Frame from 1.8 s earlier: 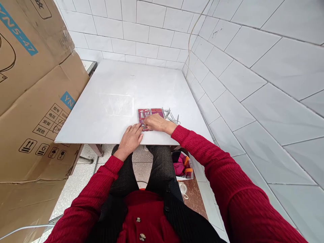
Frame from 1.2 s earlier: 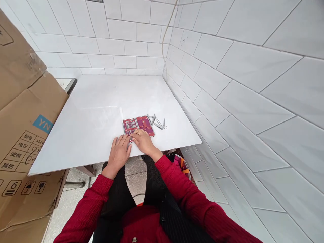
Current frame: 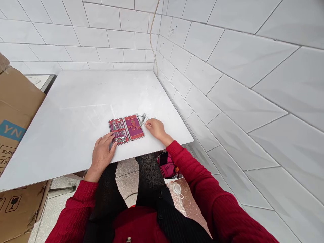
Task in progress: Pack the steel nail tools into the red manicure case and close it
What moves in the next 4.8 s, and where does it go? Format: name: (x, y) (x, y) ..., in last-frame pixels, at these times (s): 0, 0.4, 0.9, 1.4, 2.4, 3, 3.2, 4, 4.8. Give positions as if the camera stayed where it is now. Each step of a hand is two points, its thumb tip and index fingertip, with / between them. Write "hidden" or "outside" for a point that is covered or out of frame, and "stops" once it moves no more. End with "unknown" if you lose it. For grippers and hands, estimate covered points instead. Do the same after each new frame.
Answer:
right hand: (147, 125)/(146, 127) (153, 121)/(152, 122) (151, 123)/(149, 121) (150, 124)/(149, 124) (135, 120)/(133, 116) (140, 117)/(133, 118) (140, 119)/(134, 119) (148, 116)/(145, 116) (153, 122)/(152, 119)

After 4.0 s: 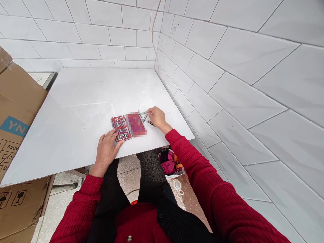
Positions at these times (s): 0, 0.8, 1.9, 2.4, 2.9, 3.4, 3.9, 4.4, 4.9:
steel nail clipper: (144, 117) (147, 116) (140, 117) (139, 117) (138, 118) (136, 118) (138, 118) (140, 116) (140, 116)
right hand: (150, 114)/(147, 114) (154, 120)/(153, 117) (140, 116)/(136, 110) (141, 118)/(136, 113) (140, 119)/(136, 118) (137, 119)/(137, 118) (137, 119)/(137, 121) (155, 119)/(152, 117) (159, 123)/(158, 122)

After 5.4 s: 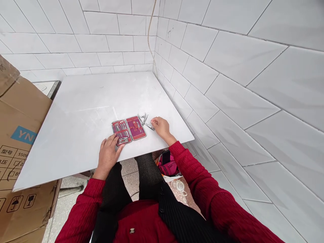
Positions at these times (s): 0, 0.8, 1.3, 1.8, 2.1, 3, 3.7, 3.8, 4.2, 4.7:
right hand: (152, 123)/(151, 124) (146, 118)/(147, 121) (136, 119)/(140, 119) (138, 122)/(135, 117) (139, 123)/(135, 120) (144, 121)/(141, 118) (152, 127)/(150, 125) stops

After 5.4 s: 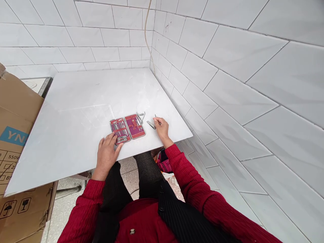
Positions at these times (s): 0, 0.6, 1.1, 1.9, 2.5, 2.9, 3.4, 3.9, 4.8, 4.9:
steel cuticle nipper: (142, 115) (142, 115) (142, 115) (142, 115) (141, 115) (141, 113) (139, 110) (133, 110) (130, 113) (130, 113)
left hand: (122, 143)/(119, 136) (122, 143)/(119, 136) (122, 143)/(119, 136) (122, 143)/(119, 136) (121, 143)/(118, 137) (121, 143)/(118, 136) (121, 143)/(119, 137) (122, 138)/(122, 132) (133, 121)/(135, 123) (133, 120)/(136, 123)
right hand: (155, 119)/(152, 120) (157, 118)/(155, 118) (160, 115)/(158, 114) (159, 118)/(157, 117) (146, 116)/(145, 116) unknown

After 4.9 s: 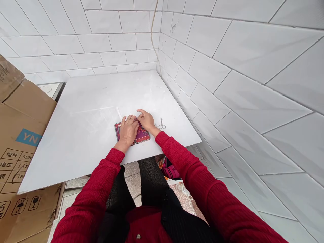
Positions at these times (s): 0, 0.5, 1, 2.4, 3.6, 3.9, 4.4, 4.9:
steel cuticle nipper: (135, 117) (138, 118) (141, 119) (145, 119) (140, 117) stops
left hand: (137, 124)/(140, 127) (137, 123)/(139, 125) (134, 127)/(137, 124) (136, 133)/(138, 130) (140, 133)/(141, 127) (140, 133)/(141, 127) stops
right hand: (140, 118)/(136, 111) (141, 119)/(137, 113) (141, 118)/(137, 117) (149, 118)/(148, 122) (143, 117)/(143, 117) stops

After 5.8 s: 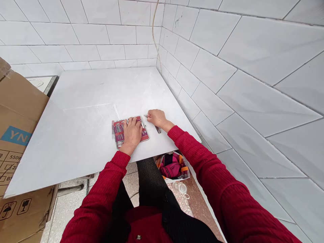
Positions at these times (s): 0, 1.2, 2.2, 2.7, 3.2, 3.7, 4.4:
steel cuticle nipper: (147, 116) (145, 116) (146, 118) (145, 117) (139, 117) (136, 117) (135, 118)
left hand: (141, 126)/(141, 124) (141, 128)/(142, 126) (140, 127)/(141, 124) (138, 131)/(139, 127) (139, 132)/(139, 126) stops
right hand: (150, 118)/(148, 118) (144, 116)/(143, 117) (150, 118)/(147, 119) (149, 119)/(147, 118) (140, 117)/(139, 116) (139, 119)/(136, 116) (138, 118)/(135, 119)

